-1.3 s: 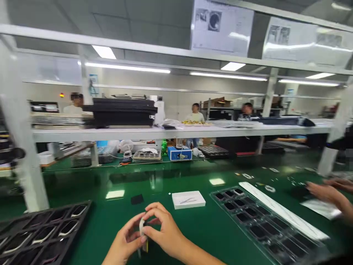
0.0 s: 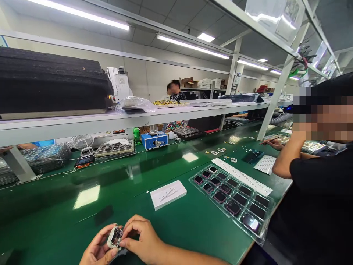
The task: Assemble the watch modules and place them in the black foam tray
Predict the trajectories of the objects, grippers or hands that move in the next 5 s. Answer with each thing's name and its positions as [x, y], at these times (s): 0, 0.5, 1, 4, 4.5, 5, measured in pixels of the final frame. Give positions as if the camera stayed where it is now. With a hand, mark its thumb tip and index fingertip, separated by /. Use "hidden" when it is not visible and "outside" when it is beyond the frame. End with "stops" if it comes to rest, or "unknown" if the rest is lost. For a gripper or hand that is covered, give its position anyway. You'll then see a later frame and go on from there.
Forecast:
white watch module with battery: [115, 237] [116, 238] [116, 242] hidden hidden [118, 254]

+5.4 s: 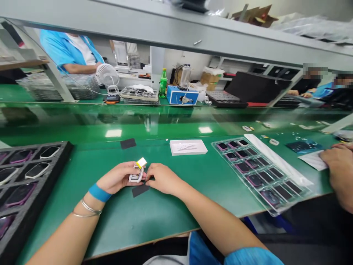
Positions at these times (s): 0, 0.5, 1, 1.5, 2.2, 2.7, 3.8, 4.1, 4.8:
white watch module with battery: [136, 174] [134, 179] [132, 178] [139, 174] [138, 174] [140, 172] [140, 164] [142, 167] outside
left hand: [142, 171]/[144, 169] [140, 175]/[144, 172] [139, 173]/[143, 171] [146, 168]/[145, 167] [145, 167]/[145, 166] [146, 168]/[145, 164] [143, 164]/[144, 156] [145, 166]/[148, 160] outside/[3, 158]
right hand: [148, 182]/[144, 182] [145, 180]/[144, 183] [148, 168]/[149, 172] [144, 171]/[146, 169] [143, 173]/[144, 172] [142, 168]/[146, 154] [145, 167]/[142, 164] [142, 172]/[140, 157] [144, 163]/[146, 152]

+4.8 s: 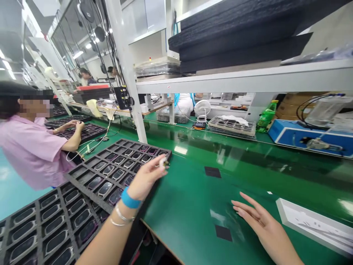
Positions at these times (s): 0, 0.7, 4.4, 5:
white watch module with battery: [164, 163] [80, 177] [88, 176] hidden
left hand: [164, 167]/[164, 154] [88, 176]/[87, 171] [254, 224]/[248, 202] [251, 218]/[246, 201]
right hand: [240, 208]/[239, 193] [240, 208]/[238, 197] [247, 217]/[246, 216] [246, 213]/[247, 219]

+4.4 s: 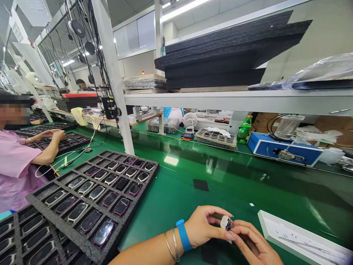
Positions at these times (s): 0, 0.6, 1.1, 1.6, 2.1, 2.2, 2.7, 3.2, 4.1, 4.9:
white watch module with battery: [227, 223] [224, 223] [226, 223] [230, 230] [230, 232] [230, 232] [224, 223] [229, 231] [207, 221] [206, 235]
left hand: [237, 244]/[231, 217] [234, 237]/[230, 216] [228, 220]/[223, 203] [233, 233]/[227, 208] [235, 236]/[228, 209] [235, 235]/[228, 211] [224, 219]/[222, 208] [229, 224]/[232, 221] [216, 222]/[216, 219] [214, 237]/[217, 234]
right hand: [231, 235]/[231, 234] [230, 231]/[231, 238] [291, 224]/[286, 223] [239, 234]/[236, 234] [239, 236]/[237, 237] [240, 236]/[237, 238] [234, 247]/[232, 232] [252, 244]/[242, 232] [220, 251]/[217, 249] [224, 256]/[225, 260]

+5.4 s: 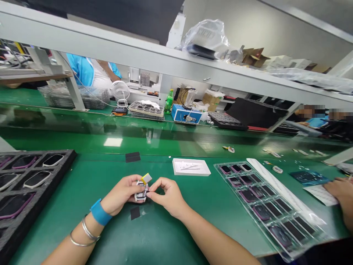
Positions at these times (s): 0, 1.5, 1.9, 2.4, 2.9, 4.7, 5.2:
white watch module with battery: [141, 192] [146, 191] [144, 187] [146, 186] [129, 167] hidden hidden
white watch module with battery: [229, 149] [229, 149] [229, 149] [229, 149] hidden [214, 146] [204, 152]
left hand: [150, 187]/[148, 184] [151, 190]/[152, 184] [146, 187]/[149, 179] [150, 187]/[152, 178] [131, 164]/[131, 158] unknown
right hand: [147, 194]/[152, 193] [153, 181]/[151, 183] [149, 190]/[145, 189] [148, 192]/[148, 174] [152, 184]/[155, 170] [211, 139]/[212, 145] unknown

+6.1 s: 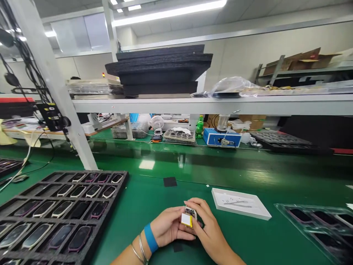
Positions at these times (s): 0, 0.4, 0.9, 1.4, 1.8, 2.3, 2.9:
white watch module with battery: [189, 217] [190, 207] [192, 203] [199, 207] [201, 208] [200, 206] [200, 205]
left hand: [185, 209]/[194, 213] [184, 209]/[191, 205] [182, 214]/[182, 197] [189, 223]/[186, 202] [189, 223]/[186, 203] [189, 222]/[186, 203] [183, 211]/[183, 197]
right hand: [192, 215]/[184, 204] [194, 220]/[183, 210] [193, 219]/[189, 214] [190, 218]/[188, 218] [190, 217]/[188, 218] [190, 219]/[190, 218] [227, 196]/[222, 197]

